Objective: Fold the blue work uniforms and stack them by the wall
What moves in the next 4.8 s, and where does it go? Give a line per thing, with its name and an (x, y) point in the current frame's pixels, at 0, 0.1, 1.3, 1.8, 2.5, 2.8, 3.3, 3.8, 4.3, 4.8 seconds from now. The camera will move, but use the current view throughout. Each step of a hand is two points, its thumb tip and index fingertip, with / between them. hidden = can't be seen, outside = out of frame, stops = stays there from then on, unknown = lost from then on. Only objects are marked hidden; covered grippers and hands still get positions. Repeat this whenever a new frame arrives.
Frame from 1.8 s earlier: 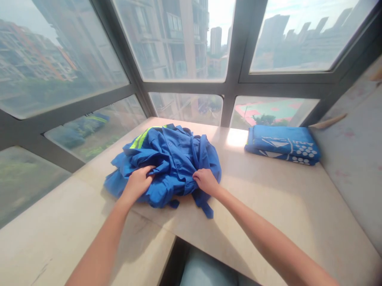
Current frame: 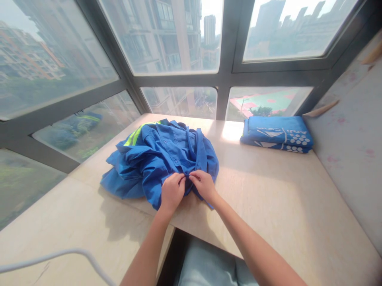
left hand: (184, 178)/(187, 178) (183, 177)/(186, 178) (185, 176)/(187, 178) (182, 177)/(186, 178) (184, 179)/(187, 178) (183, 178)/(187, 176) (163, 190)/(170, 189) (181, 177)/(182, 170) (180, 172)/(182, 170) (177, 171)/(182, 169)
right hand: (190, 176)/(187, 178) (190, 176)/(187, 178) (188, 173)/(189, 176) (187, 175)/(188, 177) (189, 175)/(186, 174) (189, 176)/(185, 175) (212, 163)/(209, 161) (186, 171)/(183, 170) (185, 168)/(186, 171) (184, 167)/(182, 167)

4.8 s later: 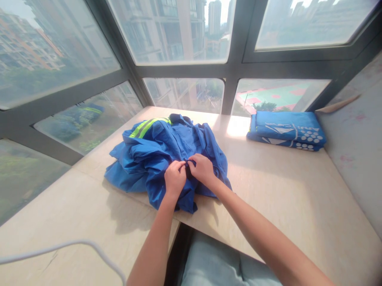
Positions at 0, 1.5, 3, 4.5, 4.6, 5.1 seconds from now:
left hand: (182, 166)/(187, 164) (173, 182)/(183, 181) (180, 156)/(183, 155) (180, 157)/(183, 156) (180, 157)/(183, 157) (164, 160)/(168, 155)
right hand: (189, 162)/(187, 162) (199, 155)/(197, 151) (187, 153)/(184, 151) (188, 152)/(183, 150) (188, 152)/(183, 151) (201, 141)/(197, 139)

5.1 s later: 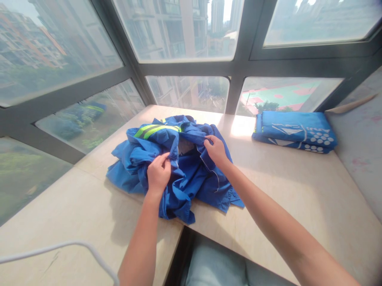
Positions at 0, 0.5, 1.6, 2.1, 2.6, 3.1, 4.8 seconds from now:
blue work jacket with reflective stripes: (174, 166) (173, 166) (174, 166) (174, 167) (174, 166) (174, 166) (166, 157)
left hand: (167, 161)/(171, 156) (171, 156)/(174, 151) (183, 145)/(183, 147) (182, 143)/(183, 142) (180, 144)/(182, 143) (180, 146)/(183, 146) (197, 137)/(186, 119)
right hand: (206, 141)/(201, 139) (187, 145)/(184, 141) (187, 143)/(188, 145) (187, 140)/(183, 140) (186, 142)/(184, 142) (184, 143)/(183, 145) (188, 101)/(179, 102)

